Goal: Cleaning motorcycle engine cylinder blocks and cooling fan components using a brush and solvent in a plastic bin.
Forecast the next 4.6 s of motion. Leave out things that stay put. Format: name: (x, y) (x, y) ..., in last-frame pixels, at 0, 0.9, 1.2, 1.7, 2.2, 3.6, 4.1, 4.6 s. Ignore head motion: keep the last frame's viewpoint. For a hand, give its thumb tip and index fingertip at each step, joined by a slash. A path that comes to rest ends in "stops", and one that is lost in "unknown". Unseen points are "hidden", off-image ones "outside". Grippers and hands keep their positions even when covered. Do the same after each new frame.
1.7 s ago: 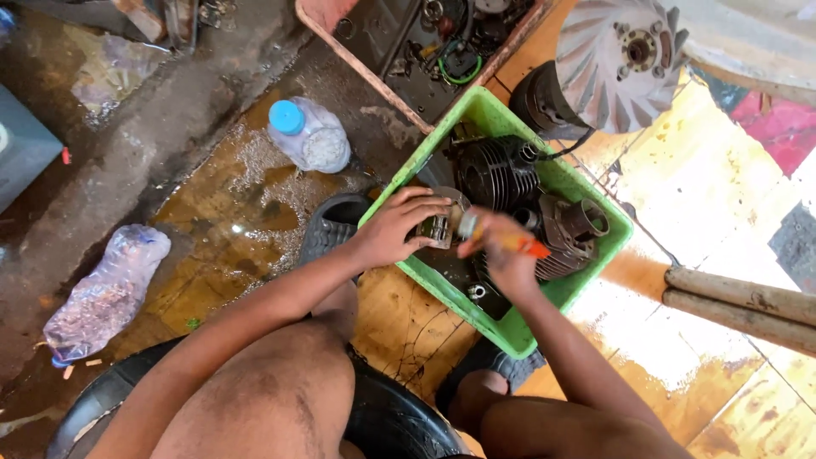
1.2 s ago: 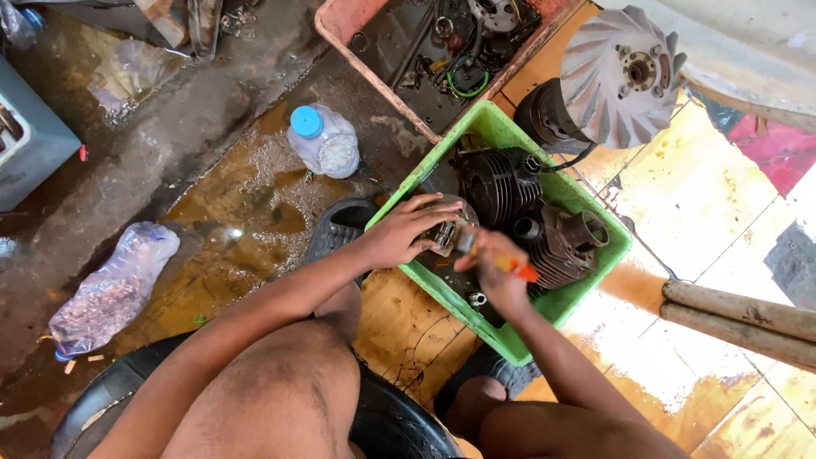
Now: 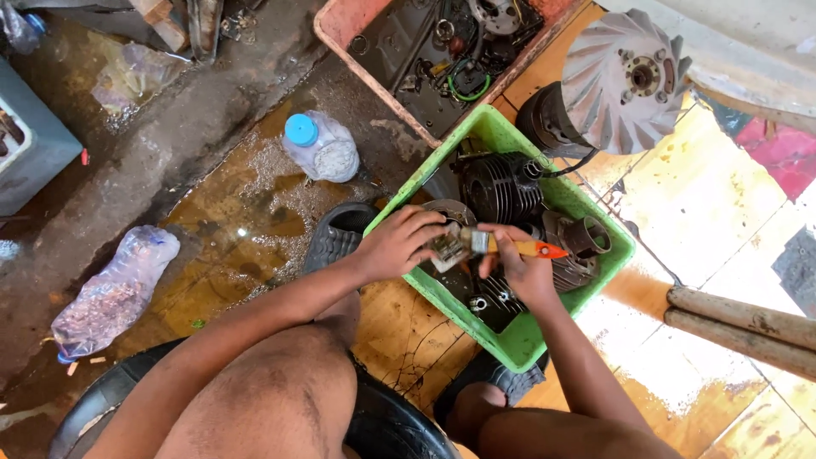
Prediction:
paintbrush with orange-tipped handle: (507, 245) (507, 247) (503, 261) (472, 281) (506, 282) (491, 247) (495, 258) (485, 269)
left hand: (442, 256)/(444, 228) (435, 245)/(453, 224) (432, 236)/(454, 219) (429, 242)/(436, 220) (438, 243)/(452, 216) (433, 235)/(448, 217) stops
right hand: (500, 231)/(478, 222) (499, 233)/(485, 224) (493, 246)/(482, 236) (458, 270)/(444, 260) (495, 272)/(490, 255) (479, 238)/(467, 230) (486, 243)/(474, 234) (472, 254)/(459, 241)

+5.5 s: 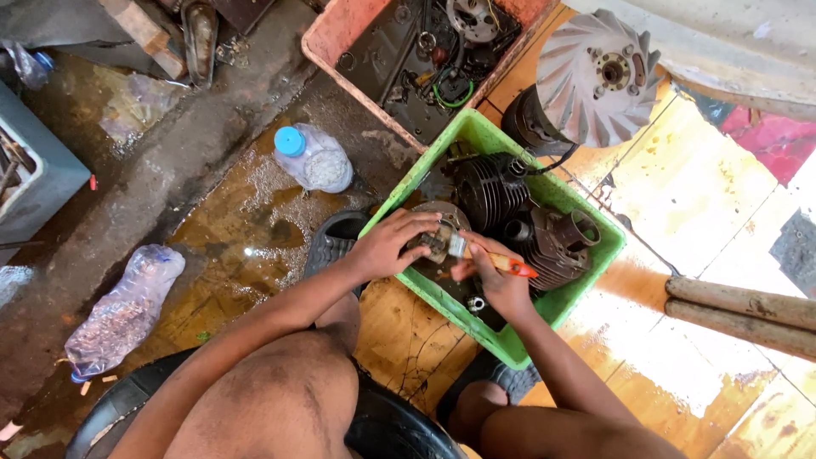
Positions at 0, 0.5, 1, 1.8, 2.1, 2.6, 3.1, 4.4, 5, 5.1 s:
paintbrush with orange-tipped handle: (488, 258) (499, 284) (510, 321) (516, 324) (520, 323) (524, 320) (521, 322) (504, 310) (504, 298) (533, 292)
small metal reed valve block: (433, 241) (434, 230) (423, 215) hidden hidden hidden hidden hidden hidden (445, 183)
grey finned flywheel fan with cable: (598, 79) (598, 79) (598, 79) (598, 79) (598, 79) (604, 89) (607, 103) (447, 239) (448, 249) (442, 249)
left hand: (429, 244)/(439, 224) (429, 243)/(428, 218) (421, 218)/(402, 224) (430, 210)/(415, 199) (519, 170)/(545, 127) (546, 126)/(615, 75) (557, 136)/(623, 69) (408, 216)/(409, 222) (423, 232)/(430, 246) (426, 236)/(422, 236)
right hand: (468, 247)/(455, 234) (479, 278)/(474, 262) (483, 306)/(479, 291) (477, 309)/(473, 298) (476, 312)/(476, 303) (477, 314)/(478, 301) (475, 315)/(476, 305) (465, 308)/(466, 295) (496, 306)/(518, 297) (491, 275)/(502, 251)

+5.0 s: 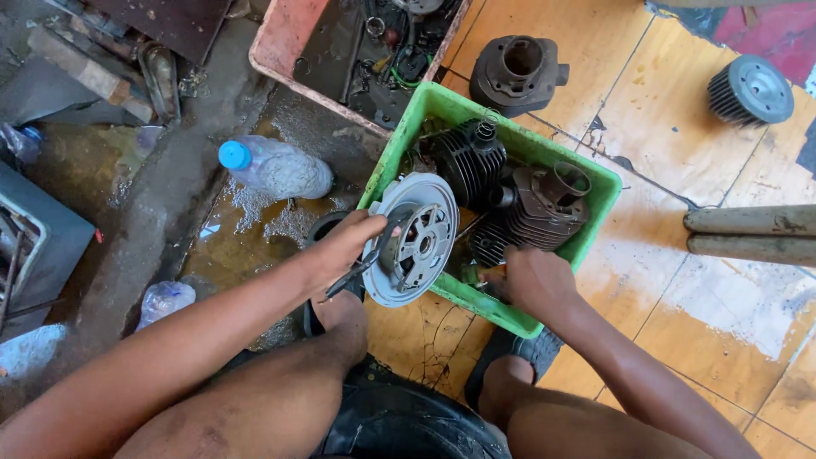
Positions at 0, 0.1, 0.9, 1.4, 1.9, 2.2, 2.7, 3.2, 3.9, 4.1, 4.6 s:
grey finned flywheel fan with cable: (411, 238) (411, 239) (433, 233) (441, 211) (432, 218) (430, 220) (420, 235) (392, 223) (344, 206) (372, 214) (358, 228)
left hand: (388, 226)/(402, 238) (395, 229)/(399, 228) (424, 282)/(434, 205) (444, 283)/(447, 210) (441, 224)/(428, 216) (428, 212)/(430, 210) (411, 192)/(390, 178) (353, 186)/(384, 197) (328, 209)/(374, 203) (325, 208)/(368, 206) (324, 228)/(352, 232)
right hand: (494, 284)/(518, 270) (471, 255)/(479, 227) (468, 188)/(439, 226) (488, 236)/(486, 203) (478, 237)/(474, 204) (478, 235)/(474, 209) (475, 237)/(460, 210) (449, 248)/(433, 243) (375, 327)/(371, 316) (383, 299)/(388, 308) (438, 230)/(446, 268)

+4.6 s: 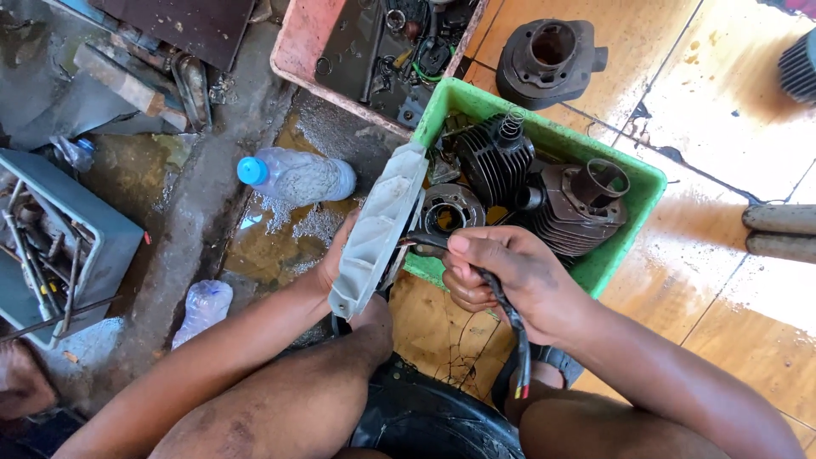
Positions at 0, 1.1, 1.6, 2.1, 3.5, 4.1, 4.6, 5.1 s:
paintbrush with orange-tipped handle: (509, 273) (509, 273) (509, 273) (509, 273) (509, 273) (509, 273) (509, 273) (481, 273)
grey finned flywheel fan with cable: (379, 231) (372, 260) (402, 259) (419, 261) (436, 218) stops
left hand: (348, 228)/(376, 231) (379, 210)/(400, 231) (379, 221)/(406, 242) (389, 235)/(415, 252) (434, 206)/(402, 196) (431, 206)/(392, 202) (422, 201)/(390, 200) (424, 203)/(393, 200)
right hand: (456, 237)/(466, 277) (514, 207)/(525, 242) (437, 230)/(430, 238) (443, 242)/(433, 244) (454, 208)/(466, 201) (444, 208)/(462, 206) (518, 275)/(520, 259) (492, 283)/(498, 274)

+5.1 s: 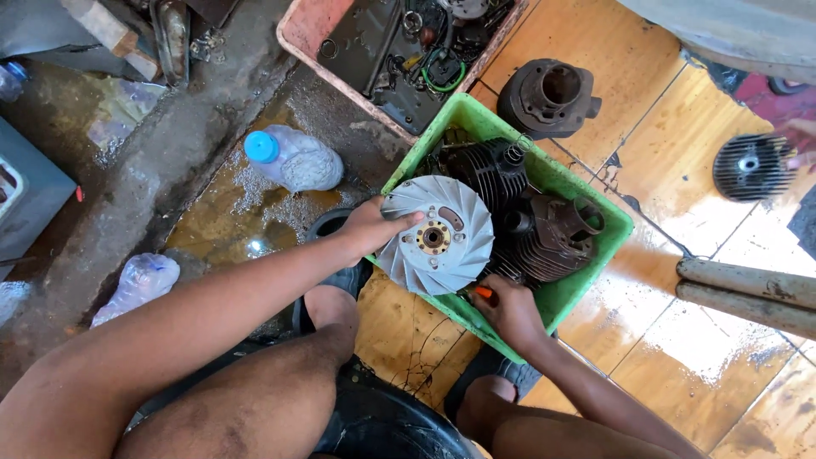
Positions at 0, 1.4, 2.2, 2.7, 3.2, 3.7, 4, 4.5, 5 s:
paintbrush with orange-tipped handle: (479, 292) (339, 305) (263, 353) (172, 364) (193, 364) (279, 363) (375, 311) (345, 331) (370, 320)
left hand: (433, 215)/(392, 204) (420, 227)/(389, 210) (421, 225)/(393, 211) (408, 223)/(397, 216) (401, 223)/(390, 216) (407, 237)/(394, 226) (406, 236)/(393, 231) (405, 233)/(393, 226) (408, 237)/(390, 223)
right hand: (472, 299)/(478, 291) (466, 255)/(464, 257) (442, 243)/(438, 238) (432, 257)/(432, 249) (424, 246)/(424, 248) (466, 250)/(465, 256) (477, 225)/(471, 225) (457, 223)/(461, 229) (469, 218)/(485, 236)

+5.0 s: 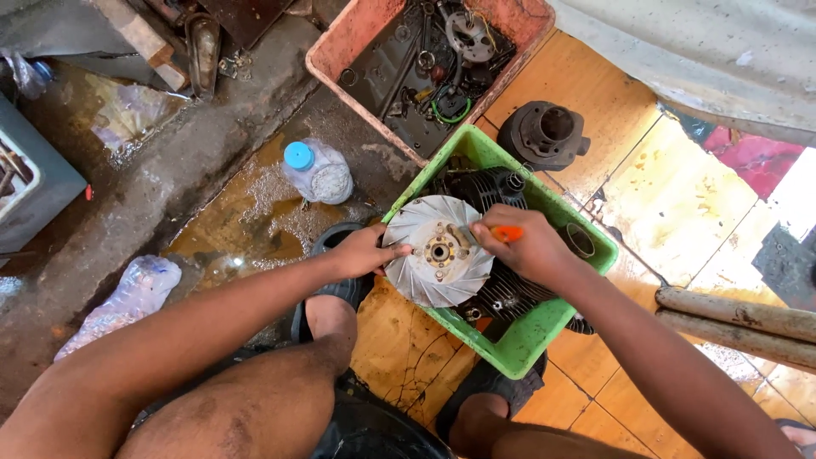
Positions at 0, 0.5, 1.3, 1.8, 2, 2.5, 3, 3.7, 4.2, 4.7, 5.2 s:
paintbrush with orange-tipped handle: (490, 233) (519, 264) (530, 250) (528, 244) (528, 248) (530, 247) (518, 279) (513, 285) (541, 235) (613, 250) (611, 251)
grey finned flywheel fan with cable: (439, 251) (439, 251) (439, 248) (437, 248) (439, 250) (438, 250) (437, 250) (438, 250) (441, 98) (408, 23) (407, 41)
left hand: (412, 247)/(390, 235) (413, 248)/(385, 230) (412, 245)/(384, 229) (410, 243)/(381, 230) (412, 244)/(383, 231) (414, 243)/(392, 228) (426, 240)/(394, 225) (423, 234)/(399, 215) (442, 95)/(418, 38) (389, 28)/outside (415, 54)/(420, 44)
right hand: (477, 228)/(488, 246) (506, 250)/(498, 256) (532, 238)/(514, 243) (516, 233)/(506, 237) (523, 237)/(504, 239) (540, 227)/(523, 238) (503, 254)/(493, 255) (494, 252)/(491, 264) (528, 197)/(509, 193) (599, 218)/(575, 210) (599, 221)/(574, 221)

